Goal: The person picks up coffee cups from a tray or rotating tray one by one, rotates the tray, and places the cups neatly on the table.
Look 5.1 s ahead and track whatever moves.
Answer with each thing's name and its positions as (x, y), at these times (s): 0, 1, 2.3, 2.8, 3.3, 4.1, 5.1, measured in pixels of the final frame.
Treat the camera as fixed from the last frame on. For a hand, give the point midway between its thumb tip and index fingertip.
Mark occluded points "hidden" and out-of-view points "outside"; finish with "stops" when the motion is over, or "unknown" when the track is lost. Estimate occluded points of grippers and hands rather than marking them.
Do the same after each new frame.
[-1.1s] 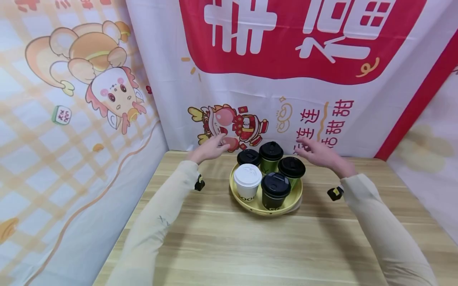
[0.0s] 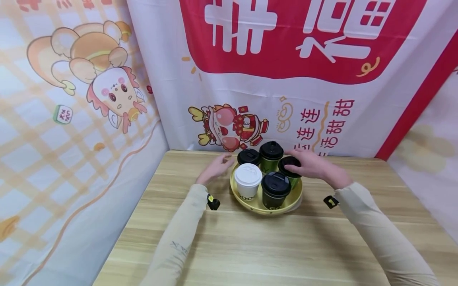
green paper cup with black lid: (290, 172) (288, 170) (289, 164) (299, 159) (311, 156) (333, 159) (367, 171)
left hand: (229, 157) (229, 166) stops
right hand: (281, 160) (281, 165) (282, 158) (292, 151) (305, 148) (327, 148) (365, 158)

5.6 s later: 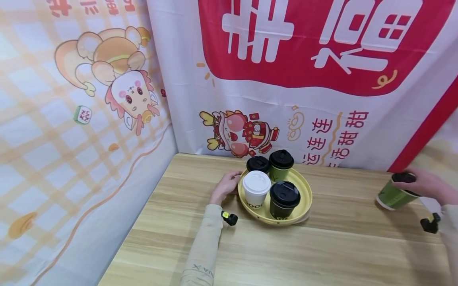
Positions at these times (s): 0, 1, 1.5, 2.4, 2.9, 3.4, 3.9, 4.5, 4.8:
green paper cup with black lid: (397, 192) (404, 196) (405, 196) (409, 196) stops
right hand: (391, 179) (399, 183) (399, 172) (356, 163) (340, 166) (323, 172) (312, 178) (302, 181) (299, 182)

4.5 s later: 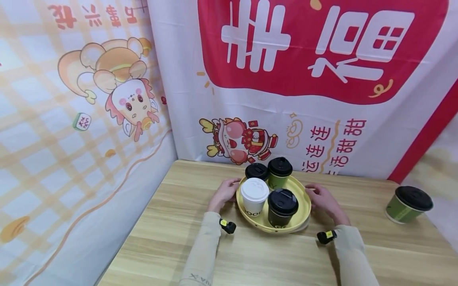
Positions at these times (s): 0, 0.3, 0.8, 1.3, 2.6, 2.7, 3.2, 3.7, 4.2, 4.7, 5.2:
green paper cup with black lid: (279, 172) (279, 172) (279, 172) (279, 172) (279, 172) (279, 172) (281, 173) (286, 176) (286, 176) (286, 176) (290, 180)
left hand: (238, 181) (238, 181) (233, 176) (230, 185) (253, 223) (254, 222) (251, 221) (243, 216) (250, 219) (255, 223) (246, 217)

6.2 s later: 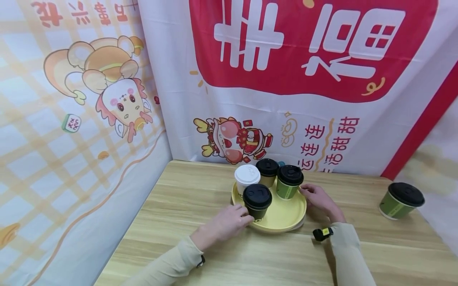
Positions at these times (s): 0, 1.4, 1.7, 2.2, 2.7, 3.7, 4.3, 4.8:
green paper cup with black lid: (289, 182) (294, 191) (294, 191) (294, 191) (293, 194) stops
left hand: (247, 223) (243, 216) (256, 222) (255, 225) (246, 221) (232, 188) (228, 177) (227, 178)

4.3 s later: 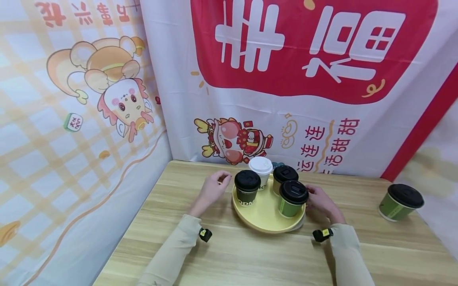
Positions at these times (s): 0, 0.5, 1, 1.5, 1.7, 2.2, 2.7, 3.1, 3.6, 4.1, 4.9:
right hand: (297, 192) (297, 193) (297, 193) (296, 192) (297, 192) (307, 181) (301, 176) (290, 183) (282, 189) stops

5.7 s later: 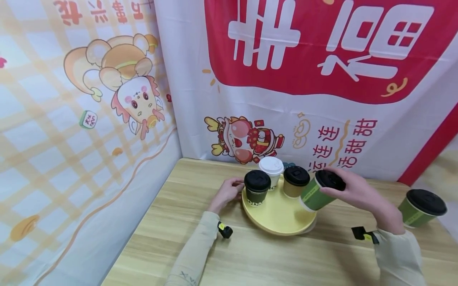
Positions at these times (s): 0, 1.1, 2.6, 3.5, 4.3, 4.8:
green paper cup with black lid: (321, 191) (362, 190) (381, 202) stops
right hand: (318, 179) (362, 177) (375, 189) (378, 180) (353, 178) (335, 182)

